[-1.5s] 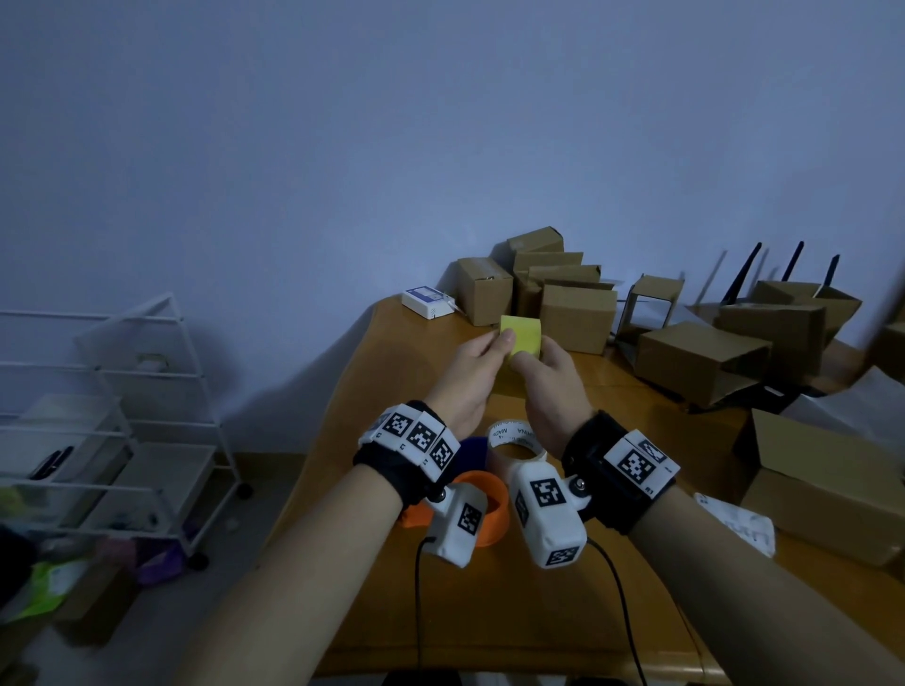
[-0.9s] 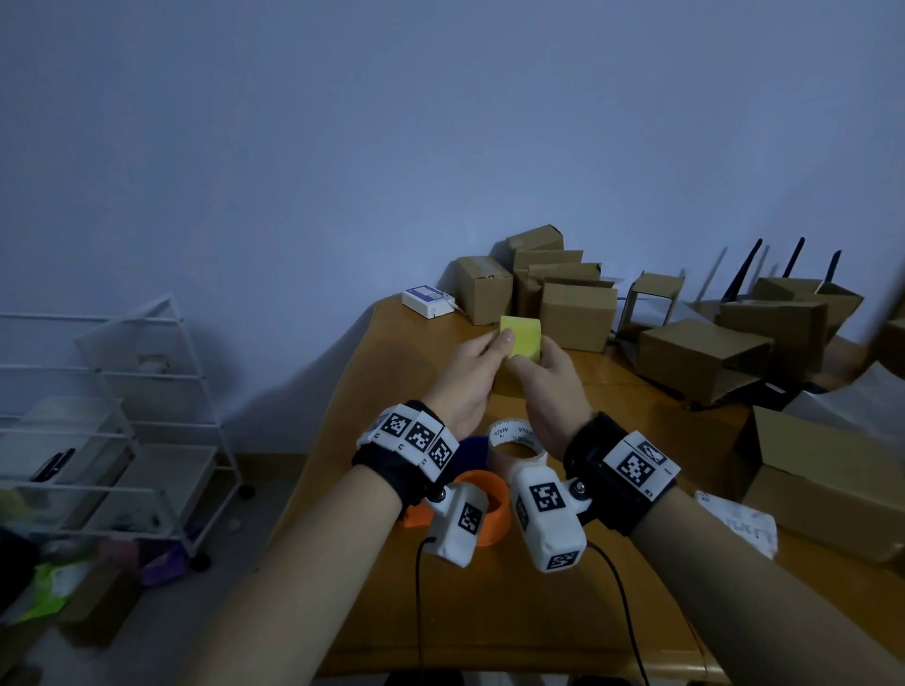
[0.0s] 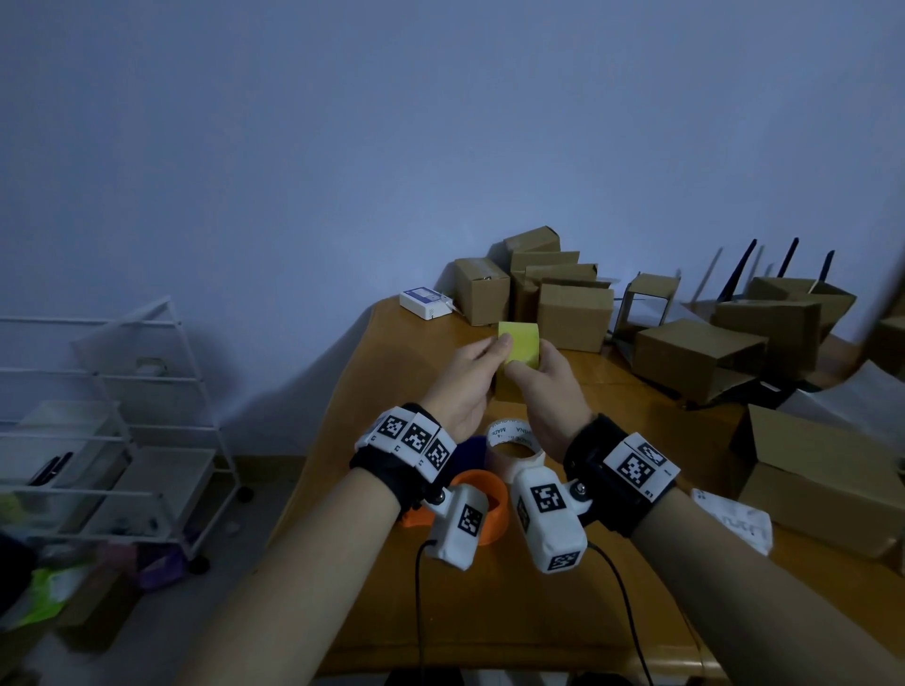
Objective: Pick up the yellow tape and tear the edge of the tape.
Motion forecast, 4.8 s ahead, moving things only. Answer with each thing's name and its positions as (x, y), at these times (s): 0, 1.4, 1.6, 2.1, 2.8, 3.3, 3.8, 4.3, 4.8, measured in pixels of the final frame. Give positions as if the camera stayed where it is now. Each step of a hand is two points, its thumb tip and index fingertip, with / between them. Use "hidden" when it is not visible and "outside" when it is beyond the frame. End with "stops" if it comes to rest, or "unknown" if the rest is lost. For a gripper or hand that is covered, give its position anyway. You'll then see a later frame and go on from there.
yellow tape roll: (518, 354) (519, 363) (516, 368) (521, 365) (516, 369) (522, 371) (523, 371) (522, 377) (523, 380)
left hand: (505, 337)/(522, 340) (510, 343)/(522, 345) (507, 343)/(519, 348) (510, 341)/(519, 346) (501, 334)/(514, 348) (507, 337)/(523, 350) (508, 338)/(528, 350) (505, 342)/(524, 355) (508, 343)/(526, 358)
right hand: (500, 365)/(497, 349) (503, 369)/(499, 352) (503, 363)/(498, 352) (507, 358)/(499, 350) (511, 369)/(496, 358) (520, 371)/(501, 362) (529, 368)/(507, 366) (532, 371)/(505, 366) (532, 378)/(516, 378)

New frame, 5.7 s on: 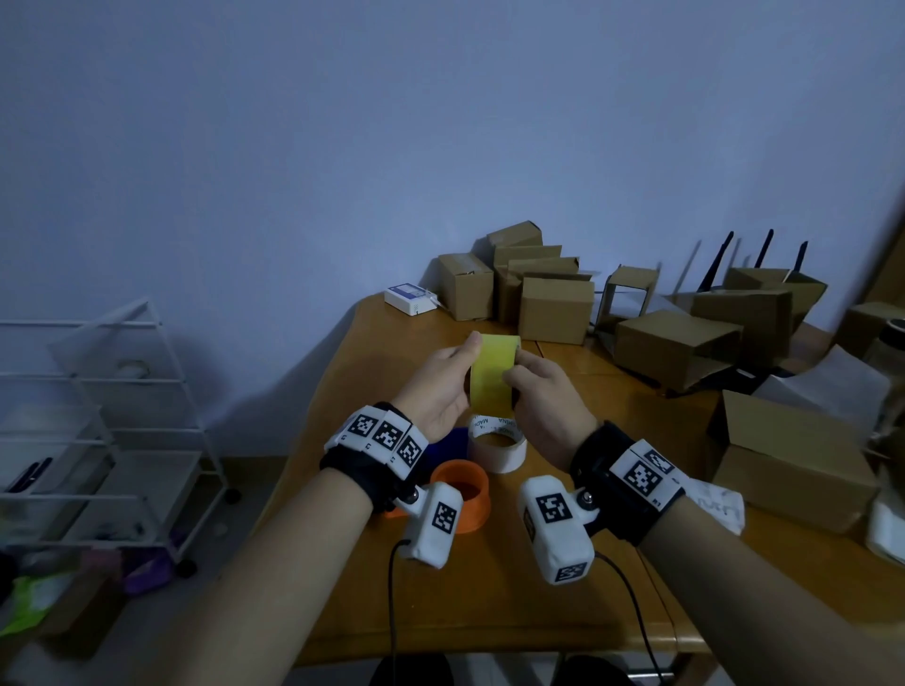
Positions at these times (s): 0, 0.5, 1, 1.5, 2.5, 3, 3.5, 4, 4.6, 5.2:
yellow tape roll: (493, 373) (497, 377) (514, 377) (522, 385) (499, 398) (495, 404) (494, 405) (490, 416) (498, 418) (503, 408)
left hand: (475, 333)/(502, 348) (480, 339)/(504, 354) (501, 341)/(513, 358) (519, 408)/(528, 369) (505, 394)/(522, 372) (498, 393)/(516, 379) (501, 390)/(515, 383) (499, 403)/(514, 397) (504, 398)/(518, 398) (514, 383)/(520, 388)
right hand: (503, 375)/(478, 357) (497, 379)/(487, 354) (506, 376)/(512, 353) (542, 367)/(540, 358) (526, 367)/(539, 379) (517, 370)/(532, 394) (513, 365)/(535, 388) (508, 385)/(527, 400) (509, 378)/(528, 397) (522, 364)/(541, 386)

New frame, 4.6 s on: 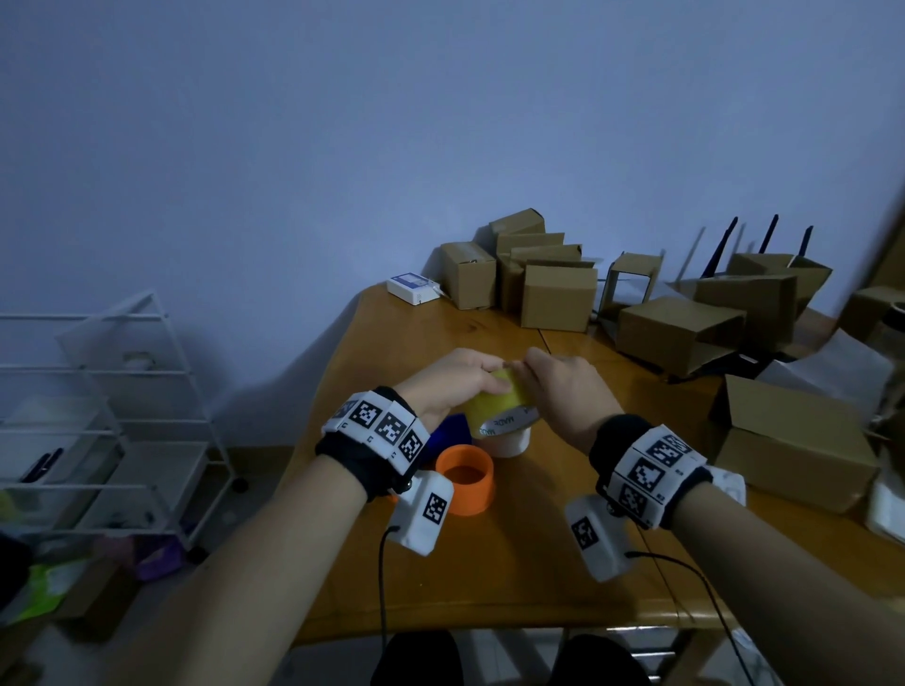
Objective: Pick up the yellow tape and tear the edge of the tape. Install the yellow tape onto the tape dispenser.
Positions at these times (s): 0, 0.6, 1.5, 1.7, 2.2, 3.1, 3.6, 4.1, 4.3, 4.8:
yellow tape roll: (502, 403) (507, 392) (487, 392) (474, 395) (481, 423) (503, 359) (513, 389) (517, 377) stops
left hand: (508, 383)/(522, 383) (518, 368)/(524, 373) (508, 370)/(490, 377) (502, 376)/(488, 369) (505, 383)/(508, 360) (470, 301)/(483, 314) (460, 333)/(467, 303) (470, 366)/(477, 346) (466, 363)/(455, 382) (450, 366)/(446, 377)
right hand: (513, 363)/(532, 382) (526, 349)/(544, 371) (505, 350)/(527, 370) (495, 351)/(517, 370) (479, 348)/(501, 352) (505, 375)/(514, 315) (525, 357)/(532, 339) (525, 343)/(523, 335) (520, 345)/(517, 341) (524, 353)/(522, 349)

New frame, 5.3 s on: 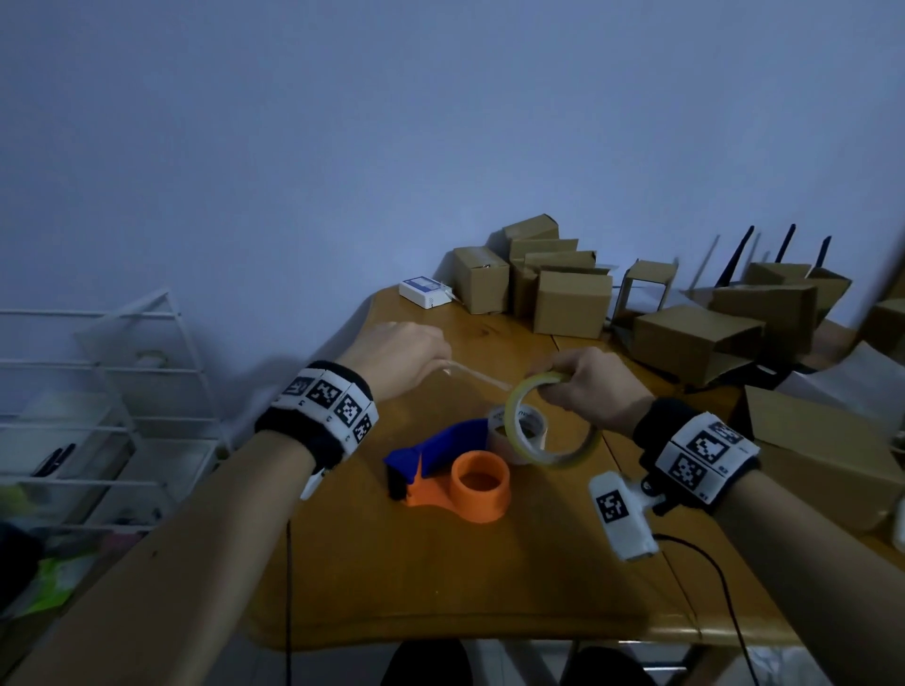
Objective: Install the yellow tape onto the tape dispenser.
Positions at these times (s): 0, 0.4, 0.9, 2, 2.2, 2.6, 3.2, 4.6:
yellow tape roll: (550, 420) (551, 404) (510, 429) (474, 459) (473, 464) (481, 487) (478, 489) (509, 436)
orange and blue tape dispenser: (454, 472) (454, 472) (454, 472) (454, 472) (454, 472) (454, 472) (454, 472) (472, 434)
left hand: (451, 356)/(446, 366) (440, 381)/(436, 392) (409, 425)/(396, 442) (389, 468)/(378, 482) (390, 486)/(377, 499) (402, 528)/(389, 543) (391, 516)/(378, 532) (408, 430)/(409, 439)
right hand: (540, 383)/(529, 384) (543, 371)/(553, 373) (512, 391)/(522, 389) (473, 420)/(481, 415) (465, 428)/(472, 421) (464, 447)/(468, 444) (439, 515)/(433, 420) (509, 429)/(498, 407)

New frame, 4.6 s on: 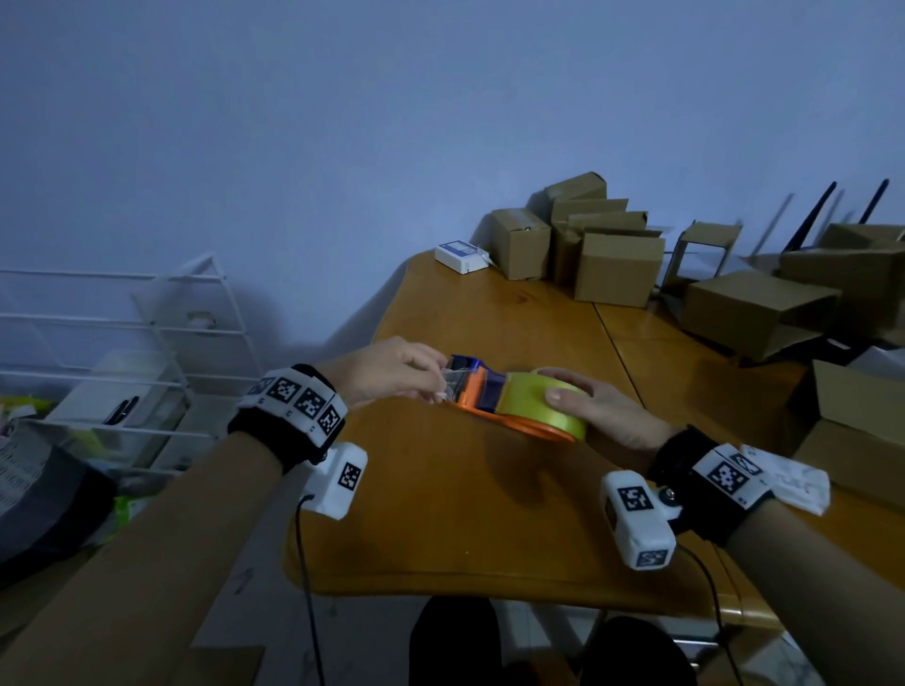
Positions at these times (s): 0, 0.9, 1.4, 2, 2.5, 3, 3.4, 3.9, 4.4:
yellow tape roll: (544, 403) (562, 368) (558, 367) (559, 375) (559, 379) (573, 380) (578, 378) (582, 373) (576, 381)
orange and blue tape dispenser: (506, 399) (523, 373) (521, 374) (520, 383) (521, 386) (533, 388) (535, 389) (540, 384) (535, 393)
left hand: (440, 394)/(441, 403) (457, 360)/(463, 366) (488, 353)/(472, 370) (482, 357)/(468, 379) (484, 363)/(461, 373) (485, 359)/(470, 377) (486, 353)/(485, 349) (481, 343)/(492, 358) (505, 386)/(509, 369)
right hand: (545, 396)/(534, 374) (570, 338)/(556, 345) (562, 340)/(563, 340) (565, 348)/(562, 349) (563, 356)/(564, 354) (577, 354)/(572, 355) (588, 350)/(566, 360) (590, 340)/(574, 353) (582, 353)/(573, 357)

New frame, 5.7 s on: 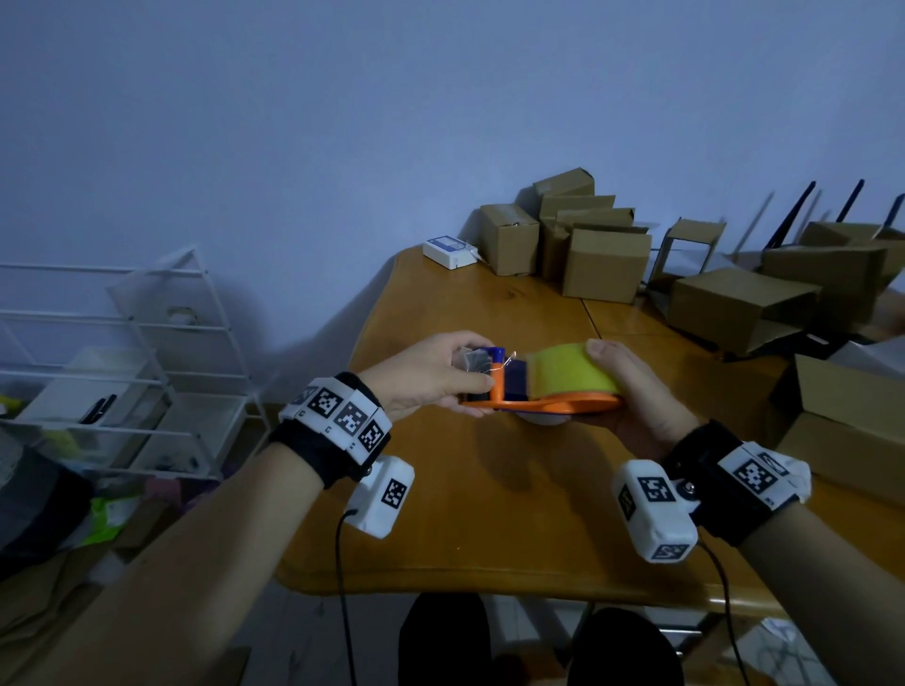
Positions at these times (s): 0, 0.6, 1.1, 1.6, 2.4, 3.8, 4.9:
yellow tape roll: (574, 371) (588, 362) (594, 360) (604, 352) (608, 354) (561, 356) (567, 410)
orange and blue tape dispenser: (534, 385) (546, 377) (550, 373) (560, 363) (560, 361) (525, 360) (521, 403)
left hand: (494, 389)/(502, 359) (498, 392)/(507, 345) (494, 368)/(508, 355) (485, 354)/(513, 349) (488, 304)/(515, 338) (501, 378)/(514, 335) (548, 411)/(528, 379)
right hand: (580, 345)/(568, 351) (599, 332)/(574, 340) (616, 336)/(571, 340) (632, 329)/(585, 330) (634, 334)/(590, 333) (582, 347)/(574, 331) (529, 327)/(533, 360)

